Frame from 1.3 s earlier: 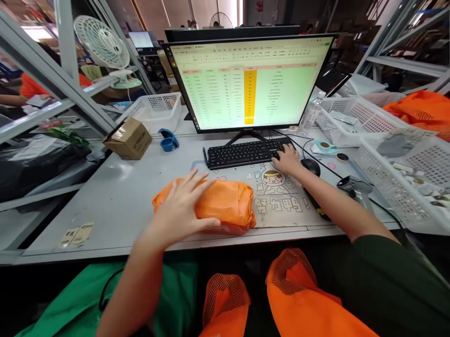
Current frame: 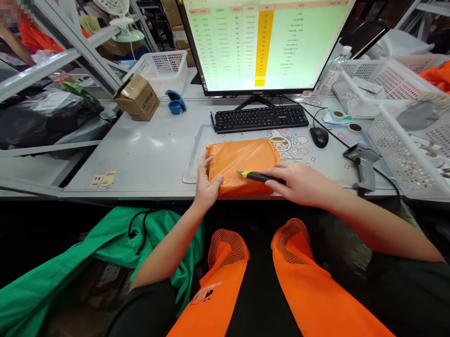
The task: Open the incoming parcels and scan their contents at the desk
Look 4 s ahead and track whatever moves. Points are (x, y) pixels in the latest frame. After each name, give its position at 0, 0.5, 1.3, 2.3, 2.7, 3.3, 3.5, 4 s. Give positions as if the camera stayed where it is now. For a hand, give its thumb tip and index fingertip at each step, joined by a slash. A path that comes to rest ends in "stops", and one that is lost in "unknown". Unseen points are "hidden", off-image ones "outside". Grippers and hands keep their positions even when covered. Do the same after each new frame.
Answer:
orange plastic mailer bag: (243, 166) (245, 168) (289, 168) (275, 172) (235, 168) (237, 163) (234, 162) (227, 153)
black and yellow utility knife: (262, 177) (335, 172) (399, 231) (336, 177) (319, 162) stops
brown cardboard beauty box: hidden hidden hidden (275, 172) (231, 165) (229, 167) (229, 166) (211, 166)
left hand: (219, 174)/(213, 158) (221, 183)/(223, 178) (269, 185)/(267, 180) (276, 182)/(259, 191) (215, 183)/(204, 196) (223, 193)/(204, 184) (233, 192)/(224, 177) (201, 173)/(191, 165)
right hand: (267, 180)/(259, 176) (329, 168)/(327, 170) (311, 164)/(314, 150) (293, 156)/(291, 158) (315, 146)/(317, 149) (248, 191)/(253, 194) (246, 194)/(251, 199) (245, 185)/(240, 196)

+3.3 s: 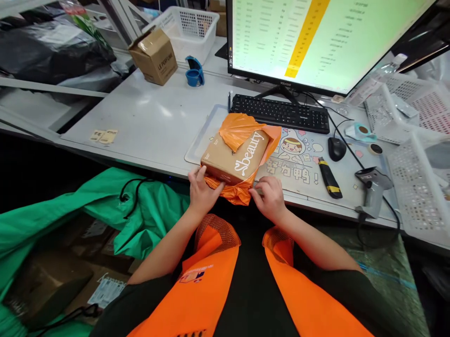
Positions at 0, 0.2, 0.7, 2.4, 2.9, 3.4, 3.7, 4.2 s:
orange plastic mailer bag: (245, 154) (241, 152) (236, 138) (237, 187) (443, 312) stops
brown cardboard beauty box: (236, 156) (236, 155) (218, 151) hidden (221, 149) (235, 148) stops
pale blue product box: hidden hidden hidden hidden hidden (236, 139) (241, 139) (233, 154)
left hand: (223, 181)/(206, 167) (233, 183)/(228, 166) (206, 156)/(197, 145) unknown
right hand: (250, 187)/(254, 190) (246, 188)/(249, 194) (250, 180)/(242, 190) (277, 200)/(287, 178) unknown

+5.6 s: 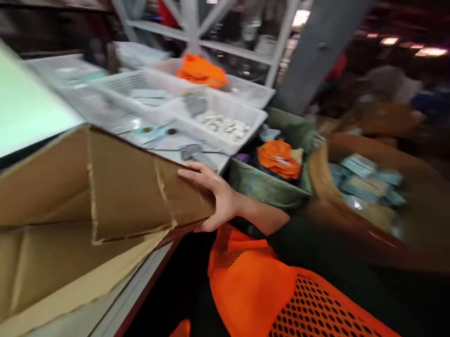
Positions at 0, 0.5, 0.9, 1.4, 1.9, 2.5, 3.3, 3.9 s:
grey barcode scanner: (195, 154) (195, 154) (195, 154) (197, 153) (188, 177) (198, 159) stops
brown cardboard beauty box: (98, 215) outside hidden hidden hidden hidden hidden hidden
right hand: (191, 233)/(174, 173) (446, 55)/outside (271, 145)/(271, 145) (193, 159)/(203, 150) (186, 191)/(187, 182) (200, 158)/(205, 159) (91, 186)/(96, 172) (99, 190)/(104, 177)

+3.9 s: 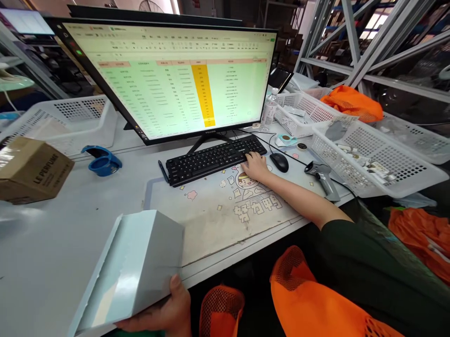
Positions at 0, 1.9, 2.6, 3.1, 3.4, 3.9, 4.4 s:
pale blue product box: (134, 270) hidden (143, 249) (134, 255) (131, 259) (133, 261) (140, 256)
right hand: (242, 163)/(245, 156) (238, 165)/(240, 156) (241, 165)/(244, 153) (239, 160)/(242, 151) (240, 160)/(243, 152) (239, 161)/(240, 159) (230, 153)/(233, 148)

